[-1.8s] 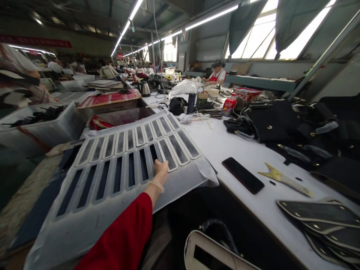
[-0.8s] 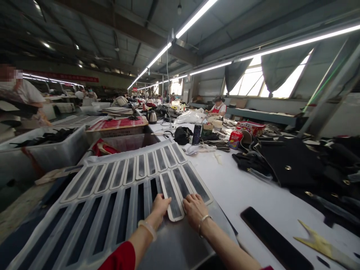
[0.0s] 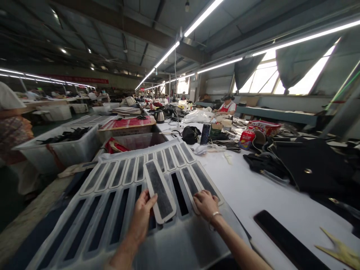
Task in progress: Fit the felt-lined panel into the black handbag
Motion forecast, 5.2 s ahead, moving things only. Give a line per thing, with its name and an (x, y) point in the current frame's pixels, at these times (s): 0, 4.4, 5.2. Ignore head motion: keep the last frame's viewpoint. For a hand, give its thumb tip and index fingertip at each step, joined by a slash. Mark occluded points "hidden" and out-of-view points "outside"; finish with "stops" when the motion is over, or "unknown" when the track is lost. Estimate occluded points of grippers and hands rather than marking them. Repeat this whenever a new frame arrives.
white-edged gray felt panel: (159, 191) outside outside
left hand: (158, 194)/(157, 190) outside outside

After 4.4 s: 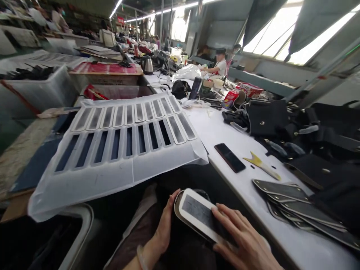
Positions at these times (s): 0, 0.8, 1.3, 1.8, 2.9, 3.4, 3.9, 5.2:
white-edged gray felt panel: (209, 220) (218, 226) (220, 223) (218, 223) (218, 223) (222, 223) (224, 223) (224, 226)
black handbag: (197, 238) (201, 239) (198, 233) (196, 233) (203, 229) (210, 228) (213, 226) (215, 219)
right hand: (218, 240)/(212, 209) (215, 227)/(208, 208) (213, 230)/(195, 207) (199, 221)/(191, 217) (192, 213)/(185, 208) (193, 213)/(186, 205) (195, 211)/(189, 203) (196, 211)/(190, 196)

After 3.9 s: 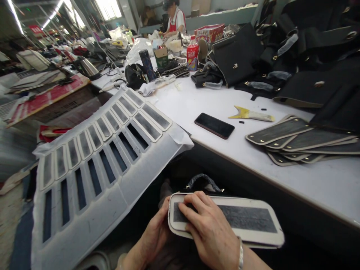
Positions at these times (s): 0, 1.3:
black handbag: (213, 229) (217, 212)
right hand: (189, 221)/(179, 215) (191, 218)/(177, 206)

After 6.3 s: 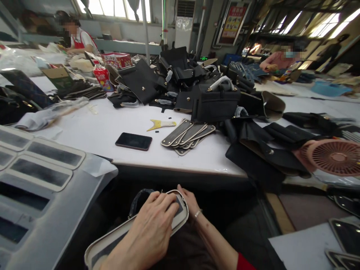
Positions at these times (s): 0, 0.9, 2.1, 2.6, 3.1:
white-edged gray felt panel: (138, 232) (145, 233) hidden (155, 221) (140, 234)
black handbag: (141, 231) (149, 243) hidden (157, 229) (140, 240)
left hand: (171, 217)/(182, 213) (173, 193)/(182, 197) unknown
right hand: (179, 182)/(177, 194) (180, 205)/(177, 197) unknown

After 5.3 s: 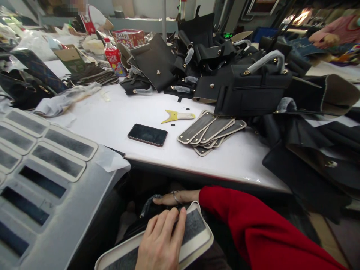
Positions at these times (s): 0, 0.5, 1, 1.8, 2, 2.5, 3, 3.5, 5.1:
white-edged gray felt panel: (156, 245) (155, 255) (154, 255) (160, 250) (160, 256) outside outside outside (151, 256)
black handbag: (147, 229) (155, 243) (154, 252) (158, 249) (158, 255) outside outside outside (148, 247)
left hand: (171, 234)/(183, 210) (174, 236)/(185, 210) (173, 240)/(183, 217) (145, 250)/(152, 248) (138, 256)/(147, 254) (118, 267)/(121, 268) outside/(107, 267) outside/(102, 263) (128, 246)/(124, 258)
right hand: (152, 201)/(158, 205) (164, 188)/(167, 194) (180, 214)/(176, 215) (142, 216)/(153, 212) (138, 221)/(157, 224) (125, 244)/(138, 245) (108, 259)/(118, 253) outside/(120, 265) (160, 227)/(154, 217)

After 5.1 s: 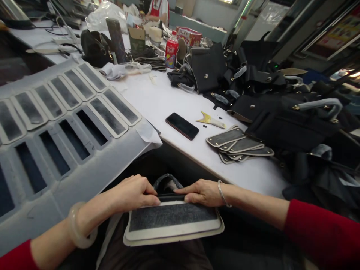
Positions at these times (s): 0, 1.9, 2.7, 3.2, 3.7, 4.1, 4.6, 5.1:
black handbag: (172, 210) (174, 214) (177, 219) (176, 213) (175, 216) (173, 220) (169, 220) (175, 227)
left hand: (157, 201)/(151, 209) (204, 221)/(203, 231) (187, 233)/(188, 239) (169, 235)/(167, 234) (151, 234)/(148, 234) (135, 233)/(128, 222) (138, 225)/(124, 203) (145, 216)/(155, 196)
right hand: (185, 200)/(176, 192) (222, 218)/(211, 222) (209, 258)/(207, 236) (183, 254)/(183, 232) (166, 258)/(162, 234) (149, 262)/(144, 237) (143, 264)/(142, 233) (221, 247)/(232, 233)

